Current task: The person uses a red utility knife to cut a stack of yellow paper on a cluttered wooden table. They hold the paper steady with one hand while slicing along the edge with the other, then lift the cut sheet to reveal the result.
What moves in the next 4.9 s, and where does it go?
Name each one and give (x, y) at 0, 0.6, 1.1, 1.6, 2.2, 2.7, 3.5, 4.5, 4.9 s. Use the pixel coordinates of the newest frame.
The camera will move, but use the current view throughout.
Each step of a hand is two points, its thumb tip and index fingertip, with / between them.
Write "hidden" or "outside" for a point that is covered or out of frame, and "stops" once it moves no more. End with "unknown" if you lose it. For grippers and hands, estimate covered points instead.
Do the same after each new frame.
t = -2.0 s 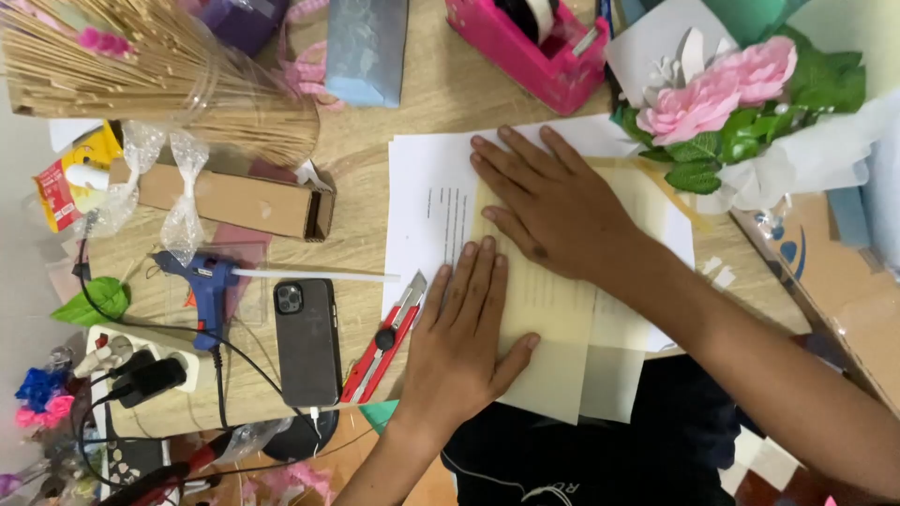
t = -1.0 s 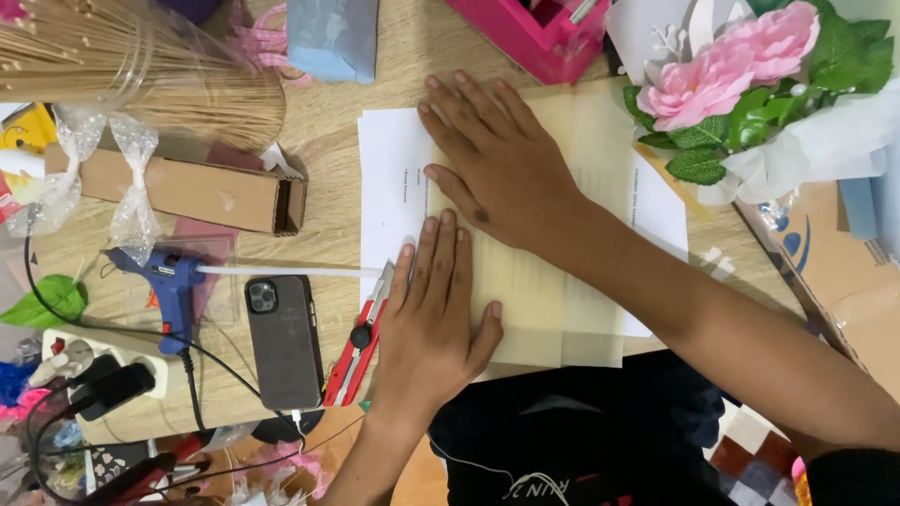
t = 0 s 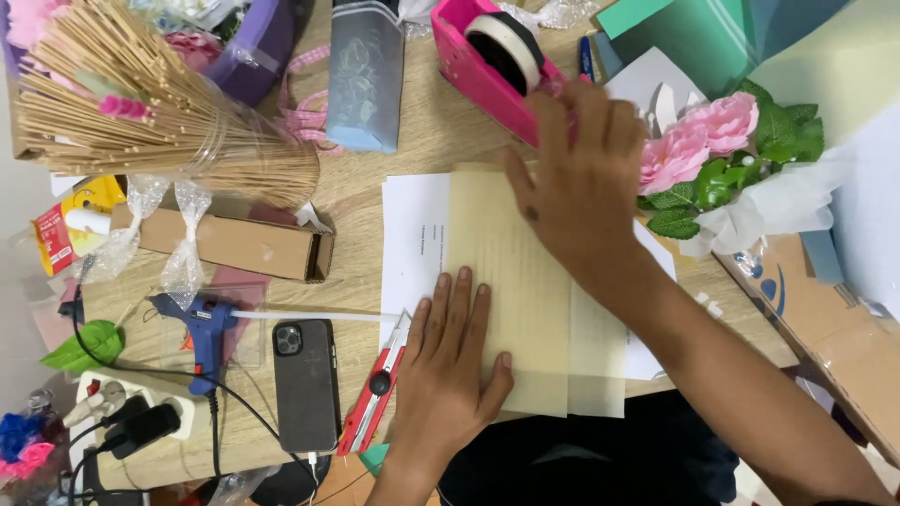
folded yellow paper: (532, 292) (524, 272) (527, 269) (530, 274) (529, 272) (530, 268) stops
pink tape dispenser: (506, 70) (490, 32) stops
left hand: (503, 351)/(486, 288) (509, 332)/(484, 268) (514, 328)/(487, 269) (522, 332)/(478, 272) (527, 337)/(474, 270) (527, 332)/(474, 269) (526, 334)/(476, 267) (525, 339)/(473, 274) (522, 342)/(474, 276)
right hand: (505, 142)/(546, 103) (468, 204)/(459, 150) (459, 241)/(449, 196) (453, 233)/(440, 187) (452, 237)/(439, 187) (457, 221)/(451, 179) (491, 261)/(479, 204) (435, 245)/(426, 192) (428, 223)/(423, 158)

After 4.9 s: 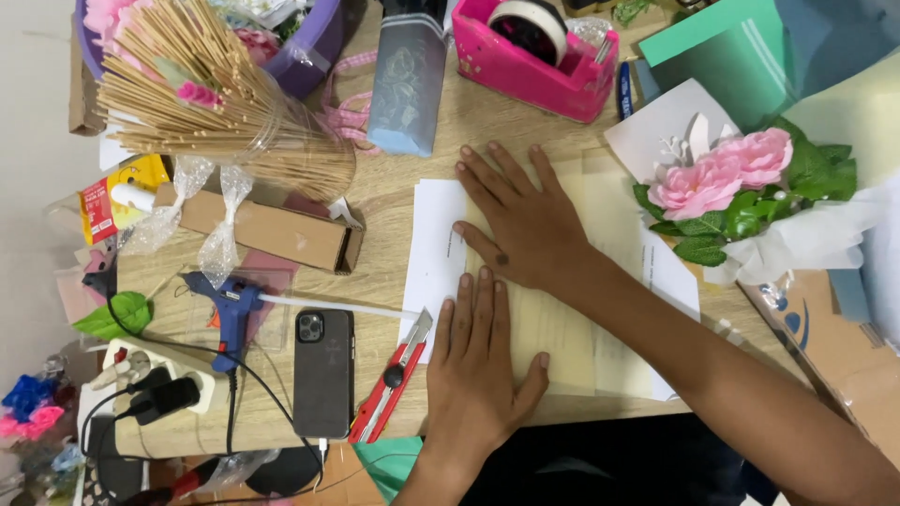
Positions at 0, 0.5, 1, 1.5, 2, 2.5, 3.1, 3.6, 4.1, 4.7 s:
left hand: (542, 351)/(500, 283) (535, 392)/(506, 327) (462, 202)/(447, 209) (470, 199)/(430, 192) (468, 188)/(432, 186) (464, 172)/(437, 178) (465, 190)/(432, 203) (443, 300)/(476, 282) (452, 382)/(465, 359) (407, 386)/(396, 357)
right hand: (459, 228)/(459, 165) (453, 237)/(461, 165) (440, 286)/(457, 163) (440, 288)/(456, 162) (441, 283)/(460, 149) (438, 285)/(471, 152) (441, 285)/(455, 152) (456, 228)/(457, 169) (452, 236)/(456, 167) (450, 238)/(459, 166)

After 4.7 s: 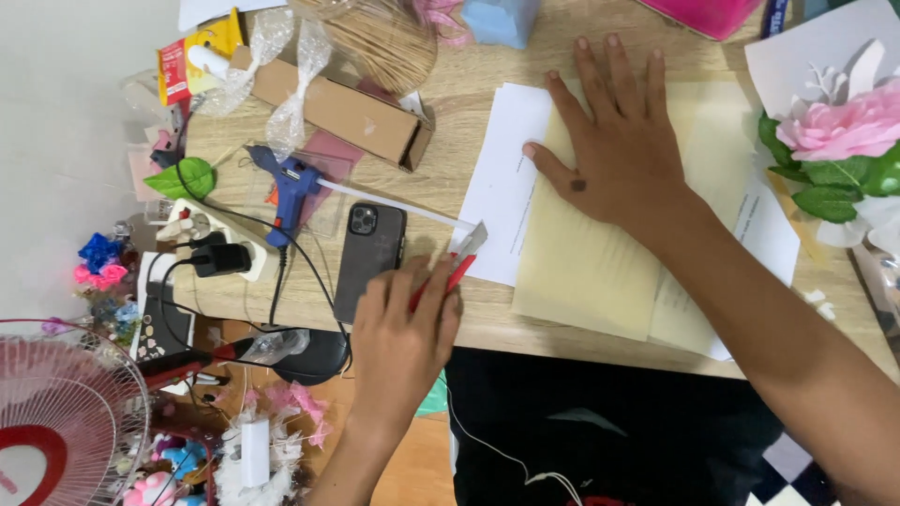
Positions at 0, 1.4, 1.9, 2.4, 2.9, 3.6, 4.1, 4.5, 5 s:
red utility knife: (440, 280) (456, 408) (465, 367) (477, 365) (529, 306) (524, 317) (518, 330) (482, 395) (492, 384)
folded yellow paper: (629, 211) (649, 205) (645, 208) (646, 202) (631, 203) (625, 217) (626, 222) stops
left hand: (454, 290)/(448, 259) (458, 426)/(463, 372) (464, 385)/(478, 363) (511, 376)/(493, 360) (538, 326)/(534, 305) (538, 336)/(542, 308) (542, 353)/(541, 340) (498, 423)/(475, 379) (501, 406)/(483, 365)
right hand: (527, 149)/(552, 71) (521, 160)/(550, 78) (517, 157)/(546, 74) (516, 152)/(544, 72) (519, 150)/(566, 116) (573, 245)/(587, 195) (542, 220)/(570, 154) (531, 236)/(570, 159) (521, 244)/(569, 161)

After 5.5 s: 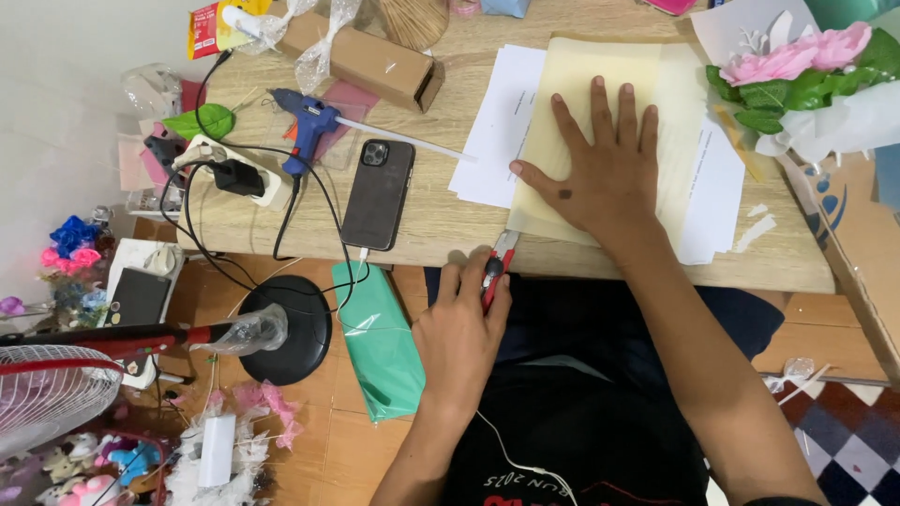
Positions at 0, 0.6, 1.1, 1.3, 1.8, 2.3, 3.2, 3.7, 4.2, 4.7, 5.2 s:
red utility knife: (495, 266) (479, 273) (487, 291) (501, 294) (506, 292) (492, 260) (491, 251) (494, 241) (489, 235) (478, 232) (430, 238)
left hand: (504, 278)/(485, 251) (486, 287)/(470, 259) (493, 307)/(479, 279) (506, 310)/(493, 279) (510, 306)/(497, 275) (497, 270)/(482, 243) (499, 260)/(482, 237) (500, 254)/(483, 228) (495, 247)/(481, 225) (484, 244)/(470, 220) (442, 250)/(424, 238)
right hand: (514, 166)/(557, 96) (515, 168)/(558, 97) (516, 167)/(559, 98) (516, 167)/(559, 99) (515, 167)/(558, 98) (535, 151)/(557, 100) stops

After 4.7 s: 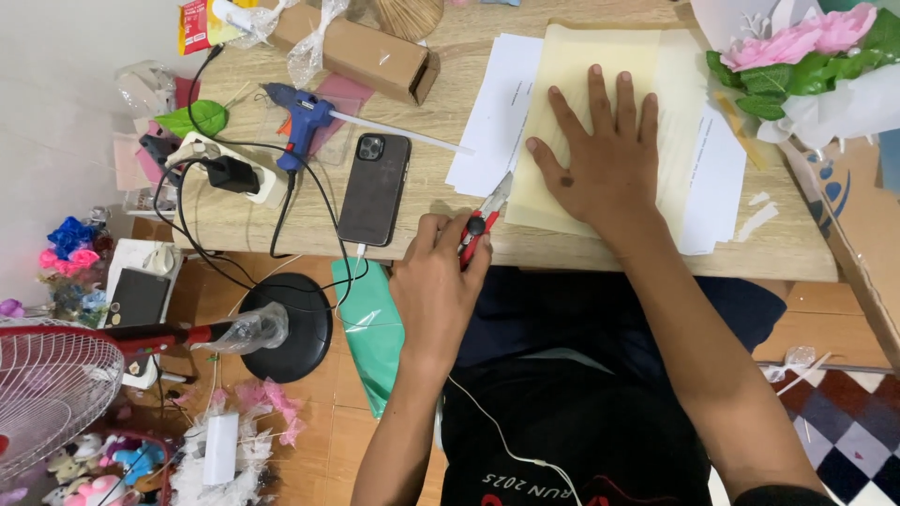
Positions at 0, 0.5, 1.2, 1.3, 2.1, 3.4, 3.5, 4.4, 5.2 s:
red utility knife: (477, 225) (428, 232) (436, 246) (429, 256) (445, 241) (459, 250) (460, 254) (511, 292) (505, 290)
left hand: (483, 237)/(468, 213) (441, 244)/(423, 233) (455, 254)/(426, 268) (463, 257)/(418, 255) (448, 256)/(430, 233) (463, 269)/(464, 248) (467, 268)/(466, 250) (522, 314)/(514, 276) (513, 310)/(509, 272)

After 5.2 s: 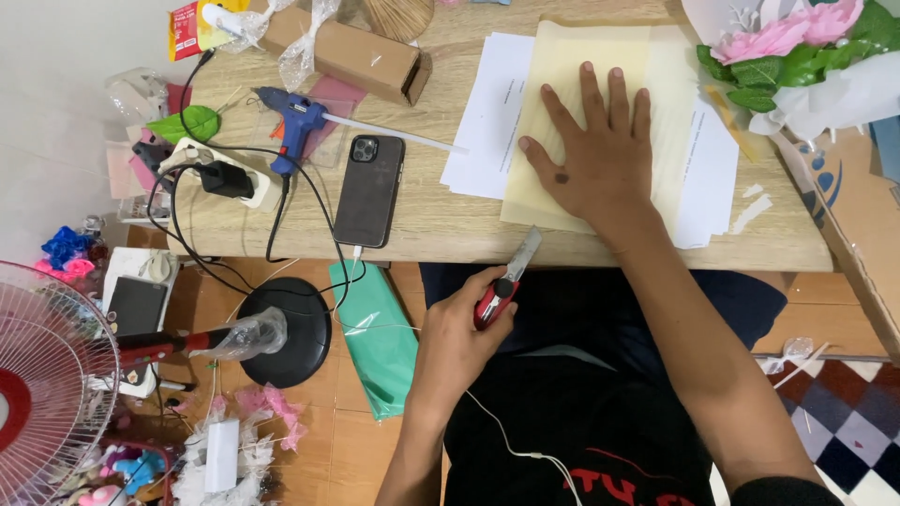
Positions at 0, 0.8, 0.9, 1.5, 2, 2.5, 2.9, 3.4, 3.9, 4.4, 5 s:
red utility knife: (502, 288) (493, 289) (494, 287) (495, 289) (495, 288) (485, 245) (475, 222) (484, 205) (484, 200) (482, 193) (483, 177)
left hand: (511, 308)/(506, 270) (505, 308)/(498, 270) (504, 307)/(498, 270) (504, 307)/(497, 272) (503, 306)/(498, 272) (490, 262)/(478, 229) (479, 239)/(468, 215) (482, 226)/(477, 198) (485, 219)/(477, 193) (482, 213)/(474, 187) (484, 198)/(473, 170)
right hand: (524, 141)/(547, 87) (524, 141)/(546, 86) (523, 141)/(547, 87) (524, 141)/(547, 86) (524, 140)/(548, 87) (526, 140)/(548, 84) (526, 140)/(547, 86) (540, 133)/(548, 85) stops

